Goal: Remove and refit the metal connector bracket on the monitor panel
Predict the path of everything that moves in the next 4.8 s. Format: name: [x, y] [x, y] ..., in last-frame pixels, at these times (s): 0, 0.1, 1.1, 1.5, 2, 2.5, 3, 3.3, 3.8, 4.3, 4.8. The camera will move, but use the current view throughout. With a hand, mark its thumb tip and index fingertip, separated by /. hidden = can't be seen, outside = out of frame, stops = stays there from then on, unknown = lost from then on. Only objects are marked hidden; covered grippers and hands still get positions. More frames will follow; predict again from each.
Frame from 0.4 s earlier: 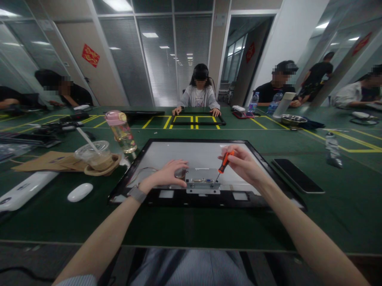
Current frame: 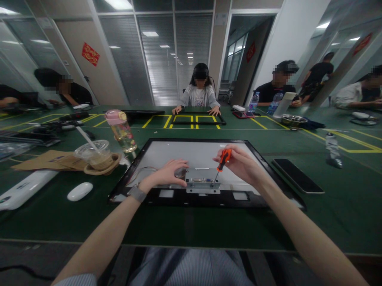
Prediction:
right hand: [231, 152]/[226, 150] [231, 152]/[226, 151] [230, 158]/[232, 156] [232, 150]/[225, 150] [231, 153]/[228, 153] [232, 152]/[226, 149] [231, 155]/[230, 153] [233, 155]/[229, 155] [233, 153]/[230, 155] [233, 154]/[229, 154] [229, 153]/[226, 149]

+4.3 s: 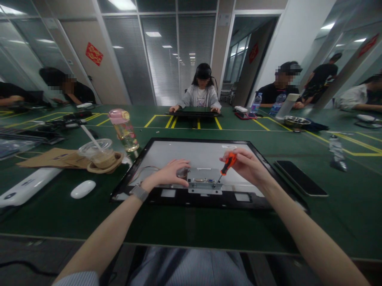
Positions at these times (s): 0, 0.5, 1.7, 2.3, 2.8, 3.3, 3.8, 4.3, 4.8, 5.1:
right hand: [236, 155]/[232, 154] [232, 154]/[229, 150] [236, 151]/[233, 155] [233, 155]/[228, 150] [231, 156]/[229, 151] [226, 159]/[224, 150] [235, 153]/[232, 155] [233, 155]/[226, 152] [235, 154]/[227, 152] [235, 152]/[228, 152]

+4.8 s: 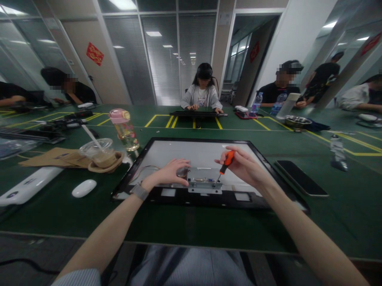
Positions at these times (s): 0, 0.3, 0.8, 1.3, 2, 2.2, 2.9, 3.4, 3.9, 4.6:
right hand: [235, 154]/[227, 151] [235, 152]/[228, 151] [235, 152]/[229, 152] [233, 158]/[234, 157] [235, 158]/[235, 157] [237, 155]/[233, 157] [234, 153]/[227, 149] [235, 152]/[231, 152] [236, 153]/[232, 155] [235, 153]/[228, 150]

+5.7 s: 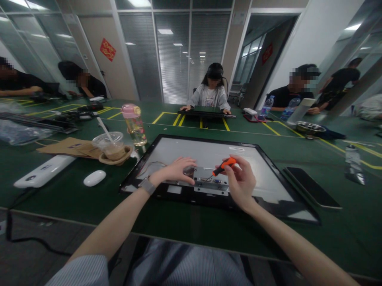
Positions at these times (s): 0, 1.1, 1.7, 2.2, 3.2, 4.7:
orange and black screwdriver: [220, 169] [211, 168] [209, 166] stops
right hand: [226, 167]/[229, 158] [218, 166]/[209, 162] [214, 159]/[203, 155] [215, 159]/[206, 151] [211, 159]/[204, 154] [210, 156]/[201, 153]

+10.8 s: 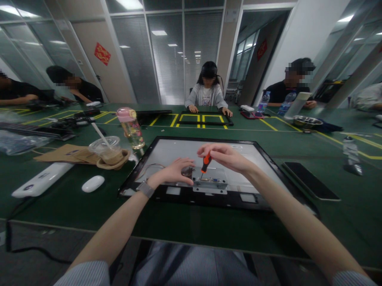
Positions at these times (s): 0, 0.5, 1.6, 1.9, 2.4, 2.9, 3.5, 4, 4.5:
right hand: [209, 154]/[205, 156] [209, 153]/[203, 155] [208, 155]/[201, 153] [207, 157]/[200, 157] [203, 160]/[197, 154] [205, 154]/[199, 155] [205, 151]/[196, 150] [209, 156]/[202, 153] [206, 160]/[198, 155]

